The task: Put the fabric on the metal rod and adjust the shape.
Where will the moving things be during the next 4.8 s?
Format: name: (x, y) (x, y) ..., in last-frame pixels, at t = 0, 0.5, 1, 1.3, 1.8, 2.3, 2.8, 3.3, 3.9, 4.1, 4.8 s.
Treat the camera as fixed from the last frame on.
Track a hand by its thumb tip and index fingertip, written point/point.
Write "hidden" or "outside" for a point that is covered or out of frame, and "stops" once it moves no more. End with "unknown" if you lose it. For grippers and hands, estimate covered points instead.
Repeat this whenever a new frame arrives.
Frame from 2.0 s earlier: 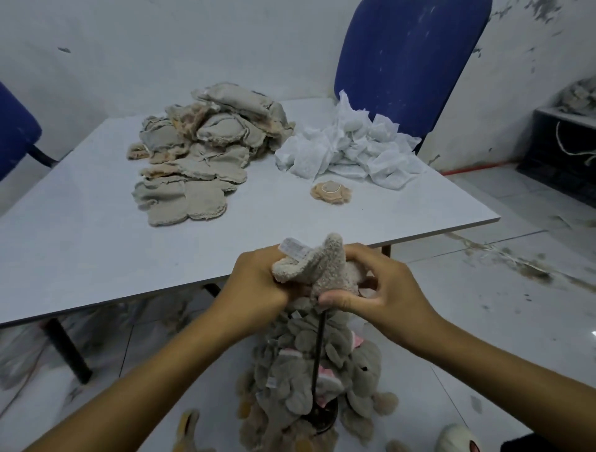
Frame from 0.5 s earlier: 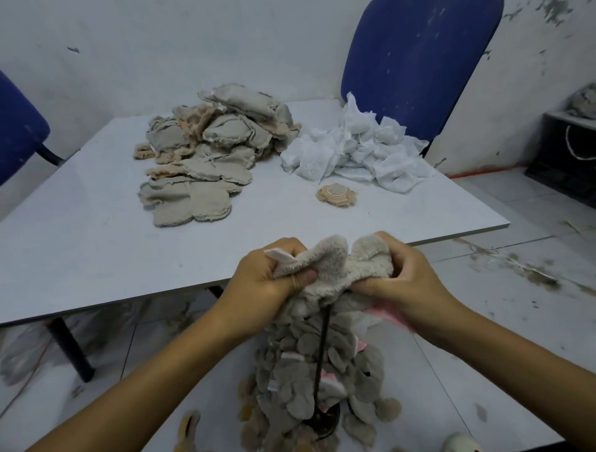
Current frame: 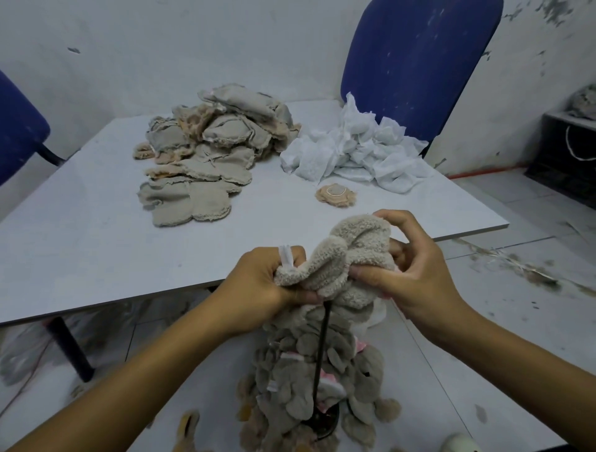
grey plush elephant skin with pink hat: (343, 264) (341, 257) (346, 271) (334, 273) (338, 285) (339, 283) (338, 290) (344, 279) (341, 276) (337, 286) (341, 272)
left hand: (317, 298)/(294, 288) (300, 293)/(308, 282) (337, 278)/(344, 251) (328, 311)/(329, 279) (327, 279)/(313, 289) (334, 275)/(329, 265) (328, 273)/(331, 268) (326, 280)/(324, 261) (317, 269)/(318, 265) (314, 292)/(311, 294) (344, 261)/(358, 232)
right hand: (349, 273)/(367, 221) (348, 258)/(361, 200) (350, 284)/(335, 248) (348, 269)/(347, 251) (349, 276)/(357, 273) (341, 284)/(362, 280) (356, 272)/(359, 263) (355, 268)/(359, 254) (348, 277)/(353, 258) (333, 296)/(343, 287) (351, 252)/(356, 276)

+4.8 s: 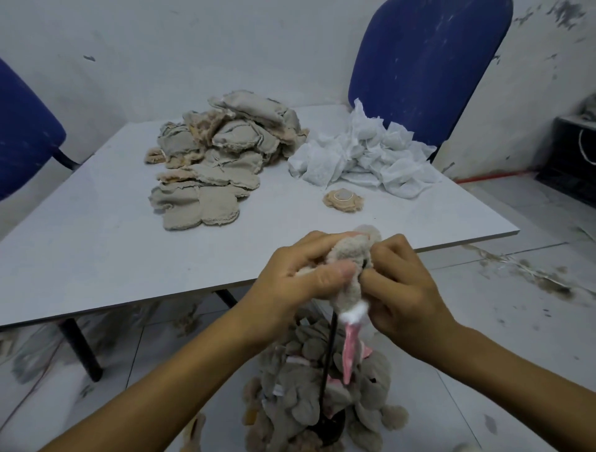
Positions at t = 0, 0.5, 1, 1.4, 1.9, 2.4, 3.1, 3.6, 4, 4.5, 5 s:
grey plush elephant skin with pink hat: (349, 278) (339, 286) (344, 281) (338, 293) (340, 255) (348, 266) (338, 265) (349, 271) (338, 281) stops
left hand: (352, 267)/(366, 239) (337, 288)/(339, 294) (345, 260)/(346, 278) (345, 279)/(341, 301) (325, 233)/(331, 255) (323, 272)/(337, 249) (335, 258)/(319, 251) (333, 284)/(328, 275) (314, 284)/(316, 277) (336, 297)/(336, 264) (327, 283)/(328, 262)
right hand: (359, 258)/(364, 282) (353, 305)/(357, 313) (352, 303)/(360, 315) (350, 317)/(353, 323) (353, 264)/(347, 232) (343, 287)/(361, 208) (349, 294)/(351, 243) (356, 285)/(367, 224) (360, 284)/(373, 285) (348, 295)/(354, 257) (355, 275)/(373, 285)

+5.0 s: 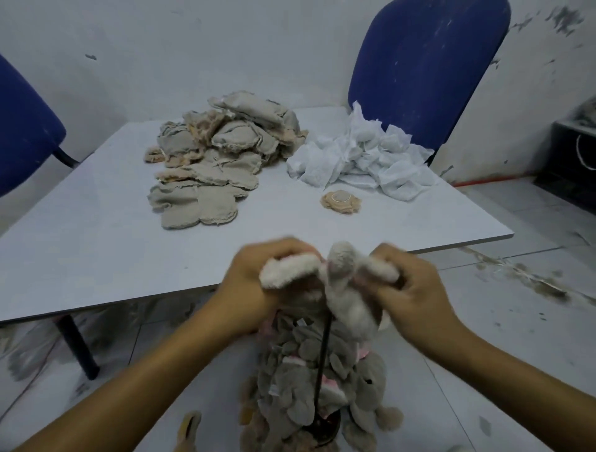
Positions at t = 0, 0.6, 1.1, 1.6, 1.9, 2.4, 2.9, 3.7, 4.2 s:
grey plush elephant skin with pink hat: (337, 282) (305, 230) (304, 233) (303, 237) (303, 237) (304, 252) (303, 234) (293, 246) (291, 242)
small white filling pouch: hidden hidden hidden hidden (350, 154) (322, 198) (323, 200) (300, 210) (303, 210)
left hand: (322, 283)/(323, 263) (291, 227)/(290, 211) (295, 211)/(301, 204) (287, 212)/(297, 210) (293, 218)/(290, 217) (309, 227)/(310, 210) (301, 207)/(300, 196) (288, 209)/(287, 199) (282, 204)/(282, 197)
right hand: (350, 276)/(367, 286) (310, 205)/(324, 211) (387, 189)/(381, 179) (380, 182)/(390, 171) (337, 151)/(343, 147) (303, 190)/(311, 174) (306, 199)/(316, 197) (297, 212)/(296, 226) (295, 215)/(293, 200)

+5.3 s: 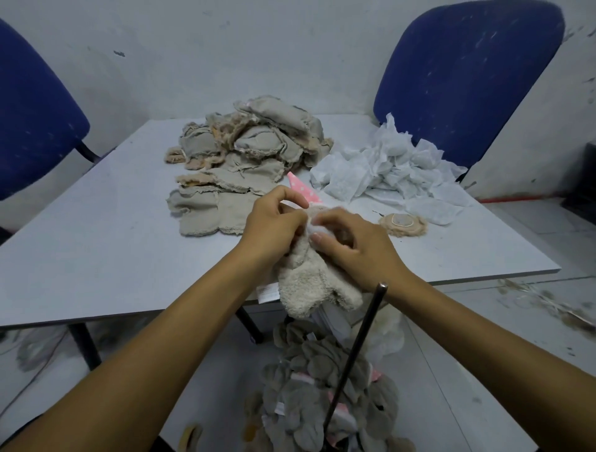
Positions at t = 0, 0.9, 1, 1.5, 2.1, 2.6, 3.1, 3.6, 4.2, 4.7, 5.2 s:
grey plush elephant skin with pink hat: (309, 265) (311, 270) (309, 268) (316, 255) (329, 265) (327, 260) (326, 252) (326, 268) (330, 283) (330, 291) (292, 411)
small white filling pouch: (321, 230) (318, 244) (315, 250) (322, 250) (332, 250) hidden hidden hidden hidden hidden hidden
small round tan fabric piece: (403, 224) (403, 224) (403, 224) (403, 224) (403, 224) (403, 224) (403, 224) (403, 224) (403, 224) (403, 224) (354, 259)
left hand: (297, 218)/(305, 208) (310, 225)/(306, 217) (311, 232)/(321, 205) (311, 219)/(315, 198) (334, 243)/(354, 221) (317, 227)/(322, 198) (314, 224)/(323, 197) (323, 244)/(326, 236) (316, 275)/(333, 243) (315, 285)/(336, 242) (323, 249)/(332, 243)
right hand: (312, 233)/(312, 216) (341, 220)/(337, 202) (317, 232)/(323, 201) (323, 238)/(320, 211) (341, 229)/(345, 199) (339, 246)/(340, 210) (337, 246)/(339, 204) (343, 260)/(354, 201) (358, 279)/(367, 281) (361, 283)/(393, 289) (361, 251)/(350, 241)

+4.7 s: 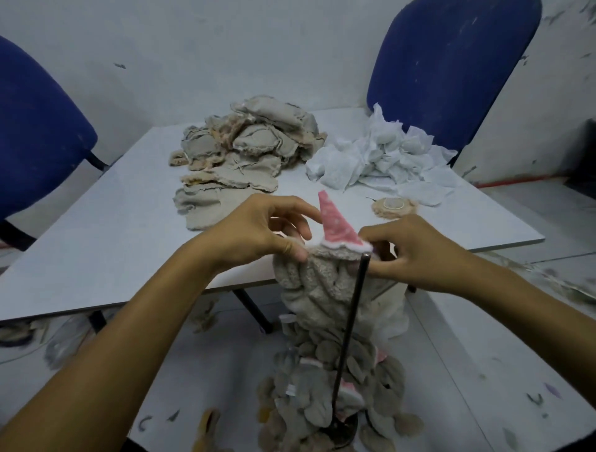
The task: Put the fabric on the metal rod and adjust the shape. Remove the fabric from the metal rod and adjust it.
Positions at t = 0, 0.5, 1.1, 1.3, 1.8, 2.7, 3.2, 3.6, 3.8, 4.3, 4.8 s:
grey plush elephant skin with pink hat: (328, 273) (299, 385) stops
small round tan fabric piece: (394, 207) (348, 240) (336, 229) (340, 226) (340, 215) hidden hidden hidden hidden hidden hidden
inside-out beige plush skin: (209, 205) (209, 205) (209, 205) (209, 205) (209, 205) (213, 206) (321, 217) (324, 230) (323, 242) (322, 243) (335, 236)
left hand: (309, 262)/(325, 222) (317, 232)/(326, 227) (326, 221)/(329, 223) (333, 219)/(329, 230) (327, 219)/(316, 226) (286, 220)/(286, 209) (317, 224)/(328, 211) (314, 229)/(320, 212) (324, 220)/(324, 210) (322, 218)/(325, 230) (331, 240)/(321, 242)
right hand: (351, 258)/(379, 261) (353, 232)/(343, 224) (332, 235)/(335, 228) (341, 237)/(338, 235) (349, 219)/(365, 226) (358, 229)/(346, 225) (334, 237)/(319, 203) (335, 219)/(317, 210) (329, 239)/(330, 224) (326, 255)/(345, 245) (339, 255)/(352, 250)

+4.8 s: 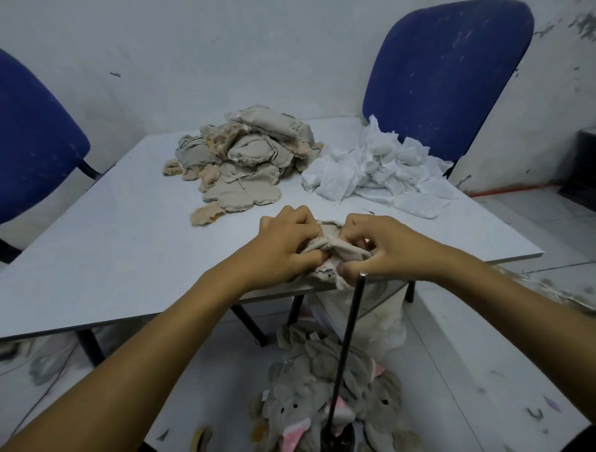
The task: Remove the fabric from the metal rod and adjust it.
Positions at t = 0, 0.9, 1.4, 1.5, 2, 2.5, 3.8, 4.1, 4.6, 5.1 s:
inside-out beige plush skin: (331, 252) (363, 298) (369, 289) (377, 252) (354, 219) (373, 233) (336, 238) (355, 225) (336, 244) (335, 242)
left hand: (326, 255)/(317, 258) (337, 314)/(331, 315) (337, 296)/(332, 291) (346, 264)/(343, 258) (361, 222)/(344, 219) (364, 227)/(360, 232) (324, 222)/(322, 229) (338, 221)/(339, 226) (333, 238)/(324, 237) (333, 233)/(323, 236)
right hand: (335, 271)/(349, 266) (361, 311)/(369, 313) (375, 300)/(382, 290) (381, 268)/(390, 261) (353, 212)/(359, 221) (367, 217)/(388, 228) (335, 250)/(335, 253) (352, 238)/(361, 246) (329, 242)/(345, 259) (333, 237)/(349, 253)

